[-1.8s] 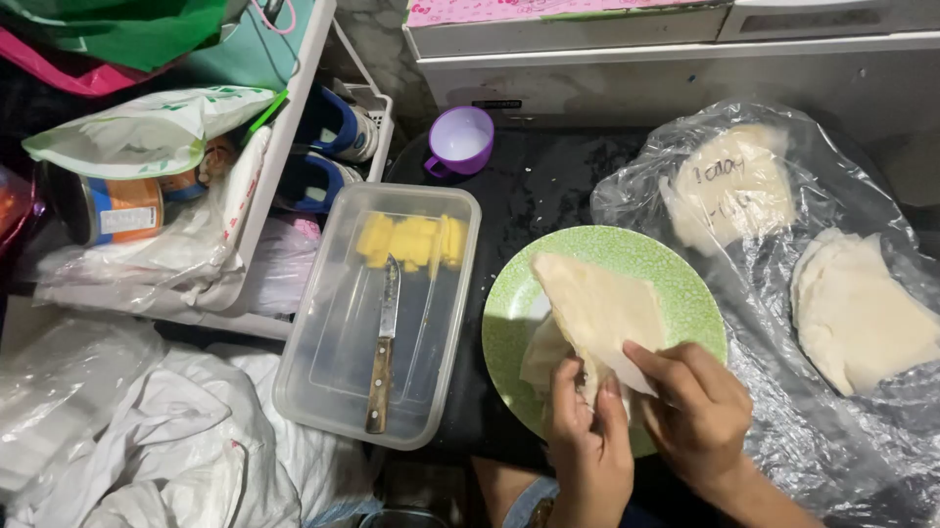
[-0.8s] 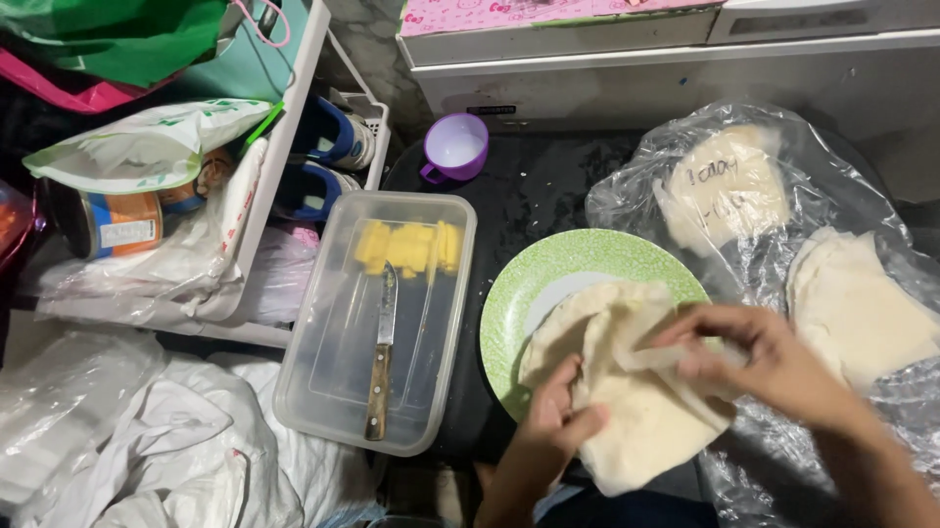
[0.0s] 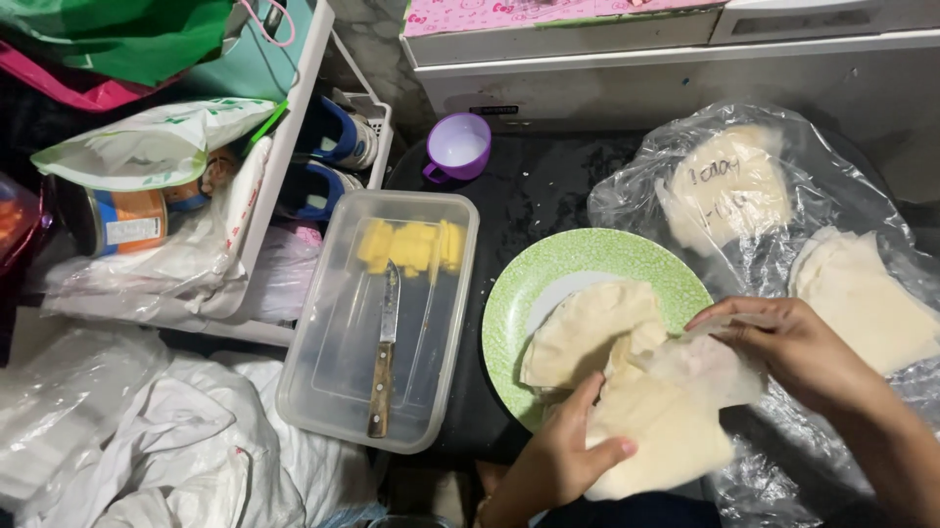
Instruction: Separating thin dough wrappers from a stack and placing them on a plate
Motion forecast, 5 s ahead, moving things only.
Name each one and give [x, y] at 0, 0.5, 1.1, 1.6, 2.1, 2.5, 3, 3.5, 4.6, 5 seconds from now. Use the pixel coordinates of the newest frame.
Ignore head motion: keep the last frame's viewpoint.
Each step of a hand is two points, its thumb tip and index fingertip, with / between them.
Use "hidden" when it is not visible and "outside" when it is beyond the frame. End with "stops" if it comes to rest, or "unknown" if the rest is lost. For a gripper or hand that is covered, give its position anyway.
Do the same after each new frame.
bunch of dough wrappers: [656, 425] [643, 446] [655, 439] [649, 439] [648, 432] [650, 435] [651, 435] [646, 431] stops
thin dough wrapper: [708, 364] [729, 337] [873, 336] [880, 323] [876, 305] [858, 320] [853, 315] [876, 308] [865, 314] [846, 306]
left hand: [632, 445]/[612, 376] [612, 474]/[623, 410] [634, 468]/[646, 401] [630, 470]/[635, 395] [626, 462]/[631, 390] [627, 464]/[629, 393] [630, 464]/[633, 388] [627, 462]/[634, 391] [629, 460]/[632, 385] [622, 460]/[625, 392]
right hand: [711, 331]/[691, 336] [765, 302]/[746, 304] [927, 393]/[879, 299] [937, 315]/[909, 303] [933, 323]/[921, 310] [880, 319]/[907, 305] [871, 317]/[903, 324] [914, 308]/[919, 296] [915, 306]/[893, 286] [853, 335]/[853, 304]

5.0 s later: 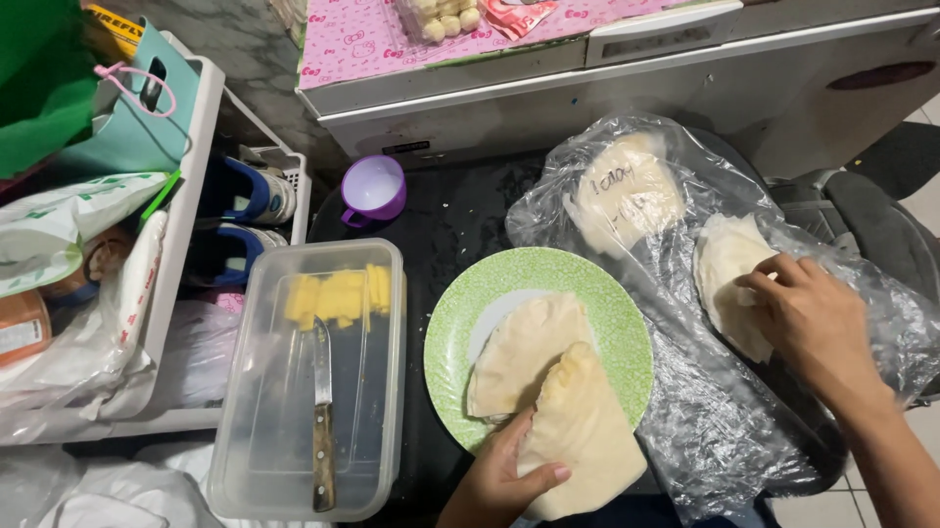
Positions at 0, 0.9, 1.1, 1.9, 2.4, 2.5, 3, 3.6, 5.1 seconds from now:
bunch of dough wrappers: [582, 433] [582, 433] [579, 432] [581, 424] [545, 363] [535, 364] [542, 365] [558, 362] [564, 372]
left hand: [567, 466]/[563, 398] [567, 464]/[563, 392] [565, 463]/[560, 389] [568, 451]/[562, 388] [541, 424]/[526, 348] [543, 426]/[529, 345] [552, 425]/[533, 347] [587, 443]/[550, 351] [586, 445]/[549, 358]
right hand: [752, 303]/[746, 276] [735, 264]/[750, 242] [755, 248]/[766, 249] [720, 276]/[742, 228] [576, 445]/[561, 393] [569, 461]/[548, 394] [572, 464]/[555, 436] [581, 434]/[558, 428] [581, 440]/[579, 436]

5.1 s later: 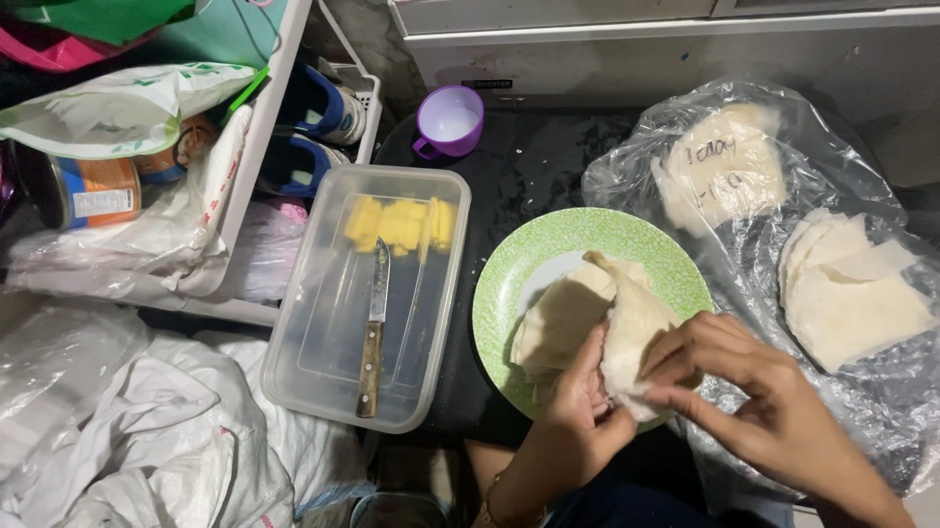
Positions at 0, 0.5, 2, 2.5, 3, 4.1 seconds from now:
bunch of dough wrappers: [636, 334] [634, 342] [595, 337] [610, 333] [621, 314] [584, 321]
thin dough wrapper: hidden [649, 342] [797, 268] [910, 314] outside [843, 288]
left hand: [642, 411]/[615, 319] [635, 387]/[622, 316] [550, 373]/[557, 336] [565, 373]/[570, 329] [605, 331]/[611, 275] [821, 221]/[802, 252]
right hand: [651, 402]/[645, 399] [672, 360]/[664, 361] [910, 246]/[847, 215] unknown

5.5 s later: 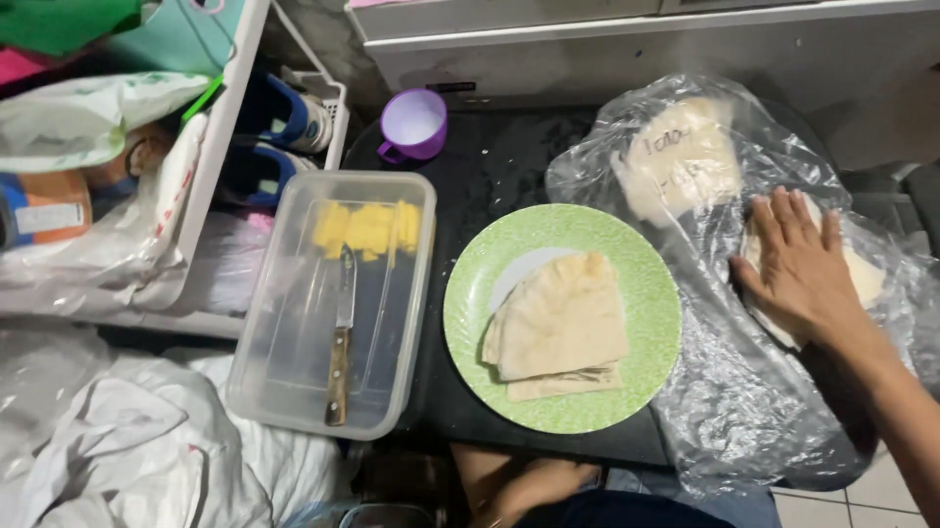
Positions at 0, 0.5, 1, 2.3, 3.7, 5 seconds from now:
bunch of dough wrappers: [561, 315] [561, 315] [552, 302] [578, 326] [578, 351] [545, 413]
thin dough wrapper: [815, 271] [783, 265] stops
thin dough wrapper: hidden hidden hidden hidden [588, 333] [920, 193]
right hand: [731, 254]/[755, 195] [555, 329]/[545, 317] [509, 361]/[515, 348] [598, 385]/[595, 391] [616, 365]/[631, 380] [897, 224]/[892, 223]

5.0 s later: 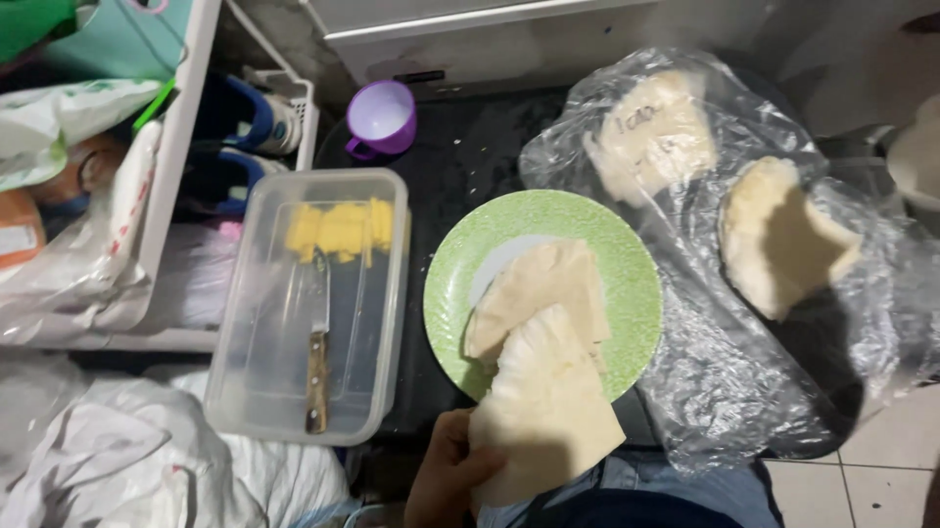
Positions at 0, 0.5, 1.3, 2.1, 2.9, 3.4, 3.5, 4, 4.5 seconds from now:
bunch of dough wrappers: [546, 408] [564, 407] [586, 347] [581, 346] [585, 368] [586, 387] [581, 377] [573, 361] [585, 384]
thin dough wrapper: [918, 154] [798, 239] [776, 260] stops
thin dough wrapper: hidden hidden hidden hidden [596, 374] [604, 367] [602, 366] [611, 388] [617, 359]
left hand: [498, 456]/[487, 430] [522, 457]/[529, 425] [570, 393]/[575, 375] [598, 403]/[586, 423] [610, 413]/[591, 407] [594, 421]/[590, 385] [596, 423]/[599, 403] [580, 398]/[556, 354] [573, 413]/[578, 388]
right hand: [894, 188]/[889, 188] [769, 295]/[786, 255] [682, 344]/[670, 302] [620, 428]/[625, 407] [620, 396]/[611, 386] [622, 337]/[614, 336] [620, 348]/[609, 336] [618, 403]/[616, 401] [635, 351]/[635, 330]

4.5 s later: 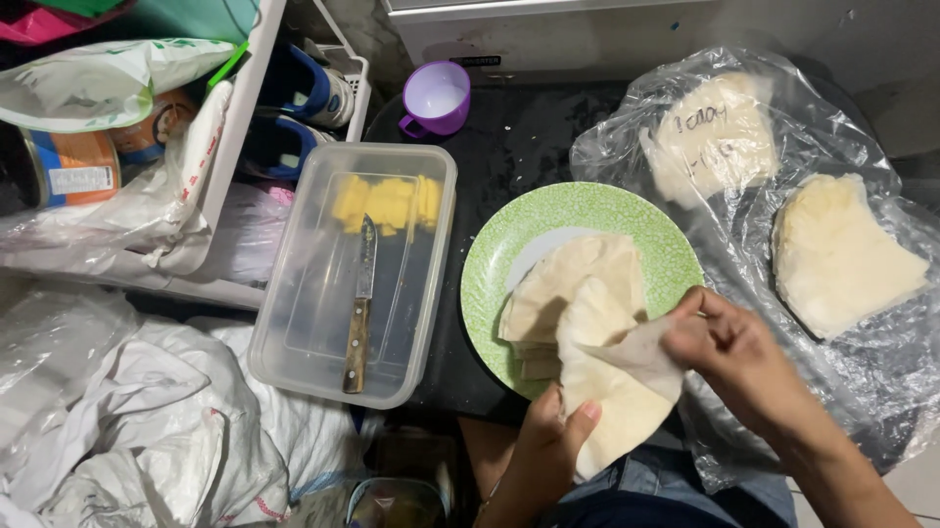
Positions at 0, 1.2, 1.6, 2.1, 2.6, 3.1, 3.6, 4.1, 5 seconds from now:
bunch of dough wrappers: [609, 378] [613, 405] [597, 399] [593, 398] [596, 399] [597, 398] [591, 338] [608, 320] [623, 326]
thin dough wrapper: [646, 356] [768, 282] [847, 252] [843, 257] [834, 259] [841, 257] [843, 249] [837, 259] [837, 259]
left hand: [595, 405]/[601, 382] [576, 433]/[593, 395] [563, 425]/[579, 388] [564, 423]/[574, 386] [565, 424]/[577, 388] [565, 424]/[578, 391] [545, 366]/[554, 342] [553, 351]/[599, 312] [633, 400]/[612, 311]
right hand: [665, 350]/[667, 329] [788, 294]/[785, 261] [855, 238]/[838, 224] [927, 256]/[880, 220] [840, 239]/[856, 215] [838, 205]/[836, 196] [765, 285]/[783, 209] [611, 432]/[620, 408] [640, 401]/[629, 375]

